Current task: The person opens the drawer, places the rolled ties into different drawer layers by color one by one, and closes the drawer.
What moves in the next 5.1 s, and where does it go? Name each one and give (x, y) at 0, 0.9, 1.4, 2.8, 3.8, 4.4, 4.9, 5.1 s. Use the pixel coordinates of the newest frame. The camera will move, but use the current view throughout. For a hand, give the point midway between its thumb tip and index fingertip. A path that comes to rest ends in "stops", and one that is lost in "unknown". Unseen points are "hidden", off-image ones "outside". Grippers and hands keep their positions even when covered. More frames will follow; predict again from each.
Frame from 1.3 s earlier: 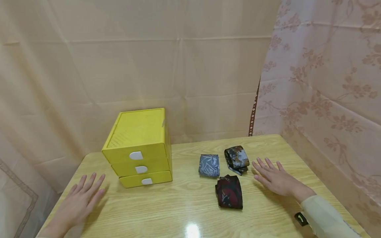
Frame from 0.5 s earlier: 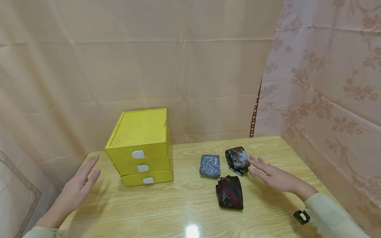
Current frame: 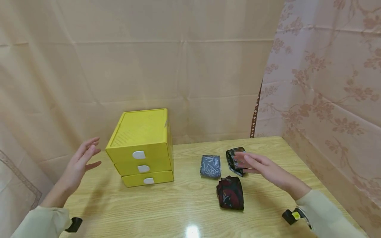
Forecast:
left hand: (100, 142) (113, 135) (115, 135) (117, 138) stops
right hand: (241, 155) (188, 164) (162, 165) (141, 158) (137, 154) (136, 154) stops

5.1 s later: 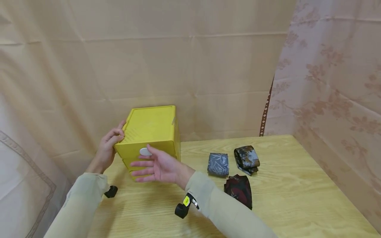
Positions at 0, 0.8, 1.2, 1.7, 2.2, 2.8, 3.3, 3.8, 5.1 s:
yellow plastic drawer with white handle: (146, 151) (146, 151) (146, 151) (145, 152) (144, 155) (142, 161) (141, 166) (139, 173) (136, 192)
right hand: (142, 152) (143, 151) (143, 152) (142, 153) (140, 156) (138, 164) (137, 171) (135, 179) (132, 199)

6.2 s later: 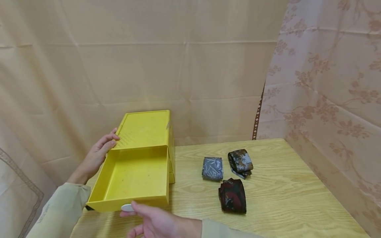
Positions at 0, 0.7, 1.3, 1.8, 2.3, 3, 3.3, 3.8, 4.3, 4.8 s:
right hand: (125, 210) (128, 214) (143, 237) (176, 223) (202, 198) (226, 186) stops

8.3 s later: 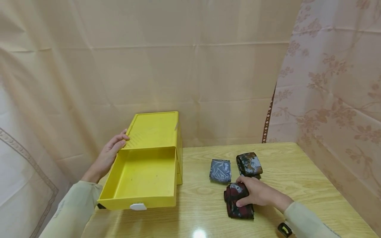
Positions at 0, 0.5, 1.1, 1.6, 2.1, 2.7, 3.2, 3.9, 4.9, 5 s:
dark red patterned rolled tie: (239, 201) (238, 201) (239, 201) (239, 201) (238, 200) (237, 200) (235, 199) (232, 196) (229, 185) (228, 185)
right hand: (236, 193) (235, 193) (235, 192) (236, 192) (236, 190) (233, 189) (233, 188) (232, 183) (232, 172) (232, 172)

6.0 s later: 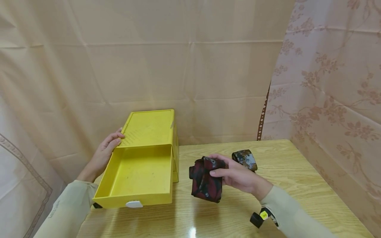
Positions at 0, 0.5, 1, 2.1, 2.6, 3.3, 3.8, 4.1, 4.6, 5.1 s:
dark red patterned rolled tie: (207, 178) (199, 175) (188, 165) (151, 154) (133, 168) (135, 174) (137, 176) stops
right hand: (209, 165) (201, 161) (191, 152) (154, 140) (135, 153) (135, 162) (136, 163) (136, 162) (138, 163) (142, 163)

